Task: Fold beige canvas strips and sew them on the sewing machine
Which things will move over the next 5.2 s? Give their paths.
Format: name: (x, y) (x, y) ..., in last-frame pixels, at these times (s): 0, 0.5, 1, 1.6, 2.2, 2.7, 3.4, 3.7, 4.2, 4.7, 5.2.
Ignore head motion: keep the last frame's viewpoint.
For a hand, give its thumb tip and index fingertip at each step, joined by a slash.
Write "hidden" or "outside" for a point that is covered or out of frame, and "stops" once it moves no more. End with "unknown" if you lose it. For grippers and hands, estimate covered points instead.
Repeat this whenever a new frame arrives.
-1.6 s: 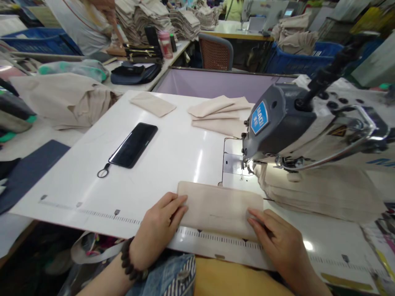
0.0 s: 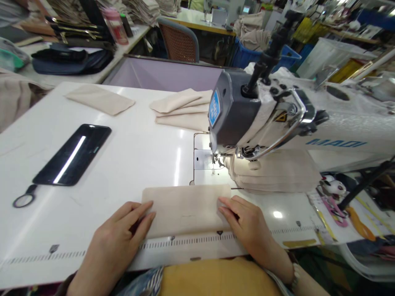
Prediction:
beige canvas strip: (186, 210) (187, 210) (190, 209) (190, 208) (179, 210) (185, 204) (207, 160) (207, 157) (206, 153) stops
left hand: (151, 214)/(153, 205) (151, 214)/(154, 203) (183, 217)/(189, 198) (187, 220)/(186, 194) (157, 227)/(144, 188) (171, 215)/(172, 195) (210, 173)/(209, 158) (209, 171)/(207, 159) (209, 167)/(206, 160) stops
right hand: (224, 207)/(217, 201) (223, 206)/(221, 197) (206, 211)/(196, 205) (197, 218)/(190, 199) (194, 222)/(191, 200) (195, 220)/(193, 198) (225, 186)/(220, 183) (224, 184)/(218, 180) (227, 180)/(217, 176) stops

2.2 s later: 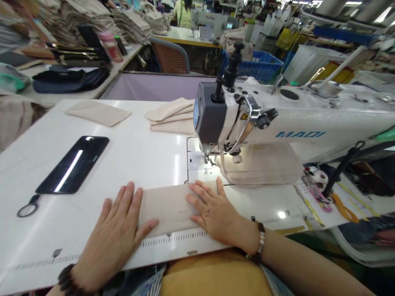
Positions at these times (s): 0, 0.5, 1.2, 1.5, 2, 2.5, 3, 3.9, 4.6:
beige canvas strip: (176, 208) (181, 202) (200, 160) (200, 158) (199, 154) (200, 154) (200, 154) (193, 146) (189, 142)
left hand: (155, 224)/(142, 190) (168, 212)/(169, 195) (204, 172)/(202, 159) (203, 171)/(201, 160) (203, 167)/(199, 161) (203, 165)/(199, 160) (202, 165)/(197, 161) (206, 170)/(205, 173) (204, 164)/(203, 166)
right hand: (190, 218)/(187, 199) (191, 215)/(188, 196) (217, 182)/(213, 181) (217, 181)/(211, 178) (219, 177)/(210, 175) stops

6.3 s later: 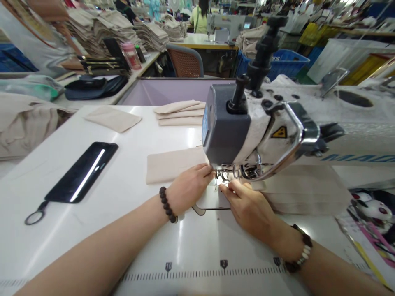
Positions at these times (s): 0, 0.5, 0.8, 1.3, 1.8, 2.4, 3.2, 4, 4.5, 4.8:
beige canvas strip: (182, 164) (179, 162) (158, 160) (209, 200) (209, 172) (208, 170) (202, 161) (201, 157) (177, 180) (178, 191)
left hand: (213, 182)/(214, 180) (197, 176)/(205, 171) (152, 153)/(162, 128) (207, 215)/(211, 204) (213, 189)/(211, 182) (213, 184)/(211, 181) (215, 189)/(213, 191) (215, 179)/(212, 182) (217, 194)/(208, 193) (221, 203)/(210, 200)
right hand: (230, 195)/(221, 189) (231, 194)/(221, 190) (232, 196)/(223, 192) (232, 202)/(225, 202) (232, 200)/(223, 199) (231, 198)/(221, 193) (231, 196)/(222, 189) (231, 195)/(223, 192) (232, 194)/(219, 184) (232, 194)/(222, 191)

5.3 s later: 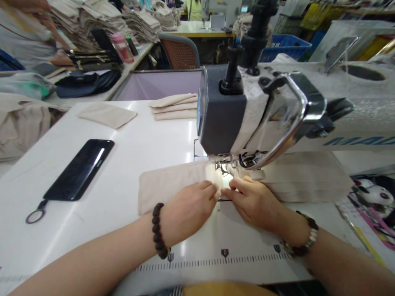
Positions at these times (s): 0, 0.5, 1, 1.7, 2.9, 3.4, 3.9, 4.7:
beige canvas strip: (179, 184) (180, 162) (177, 158) (162, 128) stops
beige canvas strip: (304, 174) (304, 174) (304, 174) (289, 174) (325, 251) (194, 238) (192, 218) (191, 218)
left hand: (217, 200)/(220, 201) (215, 179)/(218, 180) (210, 178)/(214, 174) (200, 178)/(205, 177) (254, 241)/(278, 229) (153, 240)/(171, 233) (154, 216)/(147, 184) (156, 219)/(162, 207)
right hand: (231, 194)/(227, 198) (232, 188)/(224, 188) (232, 188)/(222, 183) (278, 181)/(275, 187) outside (262, 289)/(238, 252) (235, 222)/(226, 209) (229, 222)/(226, 213)

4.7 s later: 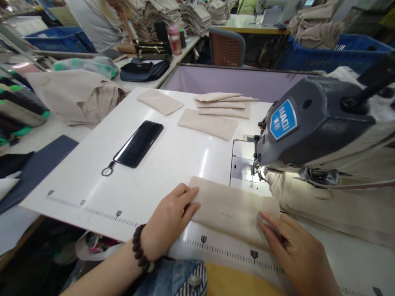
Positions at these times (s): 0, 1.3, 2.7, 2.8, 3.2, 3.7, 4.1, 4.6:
beige canvas strip: (231, 210) (231, 208) (231, 207) (236, 202) (248, 176) (246, 164) stops
left hand: (195, 201)/(200, 192) (199, 200)/(199, 190) (219, 223)/(223, 208) (233, 213)/(228, 193) (254, 193)/(249, 185) (250, 182)/(251, 172) (250, 180)/(249, 173) (251, 190)/(247, 191)
right hand: (266, 226)/(260, 217) (266, 221)/(258, 213) (239, 226)/(235, 204) (249, 225)/(242, 207) (266, 208)/(256, 199) (271, 201)/(257, 189) (270, 200)/(257, 189) (269, 201)/(256, 194)

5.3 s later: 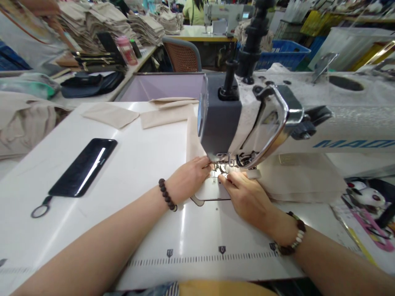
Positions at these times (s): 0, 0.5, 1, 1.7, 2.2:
beige canvas strip: (197, 146) (196, 144) (180, 151) (175, 159) (174, 185)
left hand: (212, 173)/(211, 174) (211, 172)/(212, 173) (210, 176)/(210, 173) (211, 179)/(210, 174) (216, 191)/(210, 190)
right hand: (230, 186)/(220, 177) (231, 185)/(221, 180) (250, 156)/(253, 176) (252, 157)/(252, 171) (241, 170)/(240, 179)

